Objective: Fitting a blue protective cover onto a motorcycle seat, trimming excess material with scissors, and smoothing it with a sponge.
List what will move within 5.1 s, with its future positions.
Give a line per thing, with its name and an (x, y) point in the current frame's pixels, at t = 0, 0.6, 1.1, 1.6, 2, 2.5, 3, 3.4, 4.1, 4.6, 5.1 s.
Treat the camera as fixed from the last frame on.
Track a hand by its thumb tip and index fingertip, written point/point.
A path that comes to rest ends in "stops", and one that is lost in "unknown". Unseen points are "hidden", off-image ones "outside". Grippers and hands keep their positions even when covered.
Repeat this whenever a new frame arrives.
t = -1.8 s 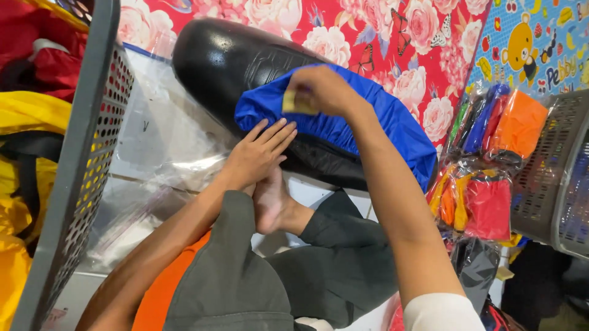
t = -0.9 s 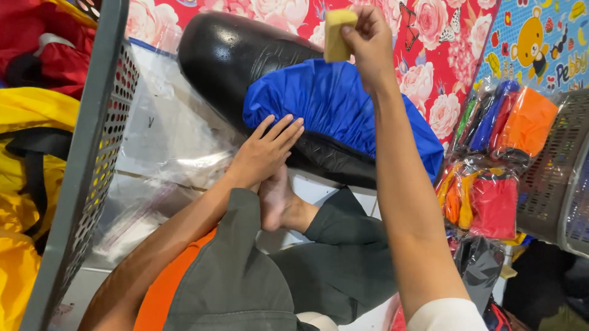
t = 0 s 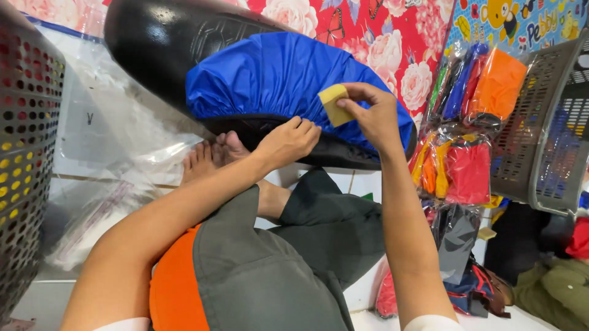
blue fabric seat cover: (294, 81) (290, 81) (282, 79) (280, 77) (283, 81) (279, 96) (290, 87) (283, 85) (272, 86) (290, 58) (287, 57)
yellow sponge: (336, 104) (399, 53) (349, 125) (379, 106) (438, 124) (410, 200) (385, 185) (410, 172) (401, 164) (464, 143) (429, 160)
left hand: (312, 131)/(314, 129) (293, 131)/(297, 128) (310, 153)/(329, 140) (308, 153)/(329, 142) (311, 154)/(330, 144) (344, 167)/(353, 160) (349, 153)/(355, 149) (346, 163)/(350, 161) (345, 176)/(343, 177) (343, 173)/(355, 167) (341, 170)/(351, 164)
right hand: (335, 105)/(339, 89) (396, 50)/(399, 42) (342, 126)/(341, 118) (373, 112)/(377, 102) (433, 124)/(441, 121) (400, 201)/(405, 195) (372, 188)/(377, 182) (395, 176)/(403, 169) (376, 170)/(384, 157) (415, 144)/(427, 138) (403, 163)/(413, 160)

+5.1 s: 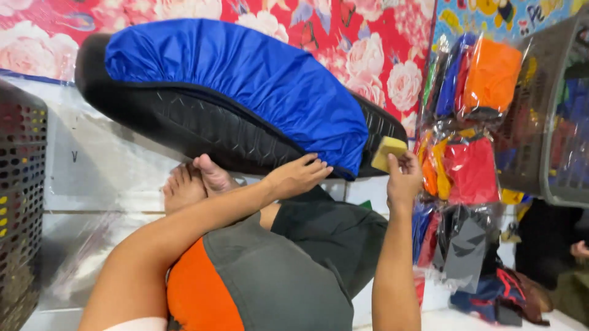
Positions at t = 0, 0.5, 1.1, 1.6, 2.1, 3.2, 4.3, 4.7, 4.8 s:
blue fabric seat cover: (248, 78) (267, 110) (285, 98) (337, 122) outside (321, 114) (270, 95) stops
yellow sponge: (388, 154) (384, 179) (380, 206) stops
left hand: (321, 177)/(329, 170) (315, 188)/(330, 187) (281, 151)/(302, 145) (241, 148)/(257, 141) (237, 154)/(253, 148) (207, 115)/(205, 103) (135, 108)/(128, 94) (120, 109)/(85, 74) (150, 113)/(128, 77)
right hand: (389, 162)/(399, 157) (367, 190)/(368, 187) (369, 191)/(374, 191) (456, 182)/(463, 184) outside (354, 180)/(370, 170) (381, 172)/(390, 168) (386, 182)/(390, 177) (394, 194)/(400, 188)

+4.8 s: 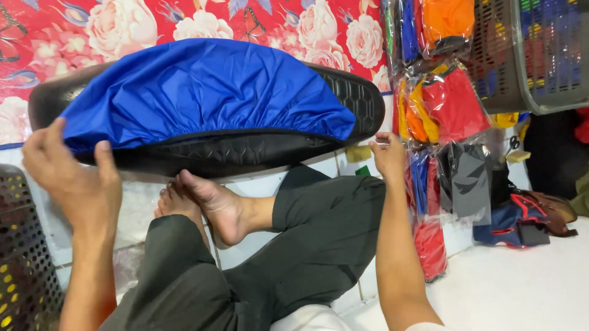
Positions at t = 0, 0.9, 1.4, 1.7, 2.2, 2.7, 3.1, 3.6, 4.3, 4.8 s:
blue fabric seat cover: (210, 94) (205, 96) (198, 100) (206, 102) (196, 105) (197, 102) (197, 110) (186, 115) (210, 110) (221, 102)
yellow sponge: (357, 154) (313, 142) (327, 135) (344, 101) (319, 81) (279, 82) (292, 55) (260, 72) (293, 59) (157, 136)
left hand: (101, 147)/(61, 120) (298, 162)/(313, 144) (294, 159)/(314, 140) (298, 161)/(314, 141) (283, 167)/(290, 134) (276, 165)/(287, 138) (240, 169)/(235, 141) (218, 156)/(217, 139) (222, 151)/(222, 152) (197, 153)/(201, 147)
right hand: (373, 145)/(377, 138) (322, 146)/(322, 137) (332, 138)/(335, 130) (346, 98)/(351, 96) (322, 81)/(328, 75) (283, 82)/(287, 75) (299, 54)/(303, 50) (266, 70)/(267, 64) (298, 60)/(303, 52) (161, 134)/(154, 125)

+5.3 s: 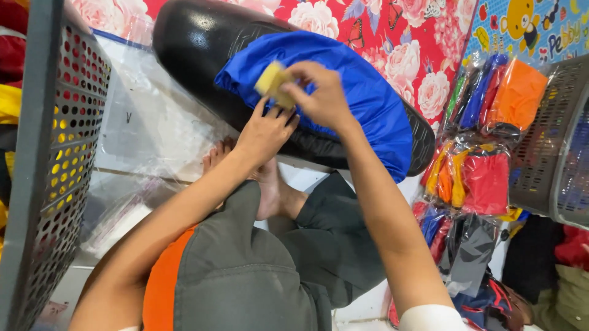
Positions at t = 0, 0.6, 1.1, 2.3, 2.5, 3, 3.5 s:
blue fabric seat cover: (336, 92) (348, 95) (376, 106) (367, 115) (366, 110) (366, 116) (342, 111)
yellow sponge: (274, 84) (277, 42) (438, 212) (410, 194) stops
left hand: (284, 126)/(294, 112) (283, 149)/(304, 118) (278, 86)/(278, 54) (257, 94)/(256, 83) (257, 89)/(256, 78) (259, 96)/(251, 87) (263, 107)/(257, 95)
right hand: (287, 88)/(286, 74) (293, 46)/(296, 38) (464, 223)/(467, 220) (418, 207)/(418, 202) (417, 200)/(417, 195) (431, 195)/(444, 199) (407, 142)/(440, 134)

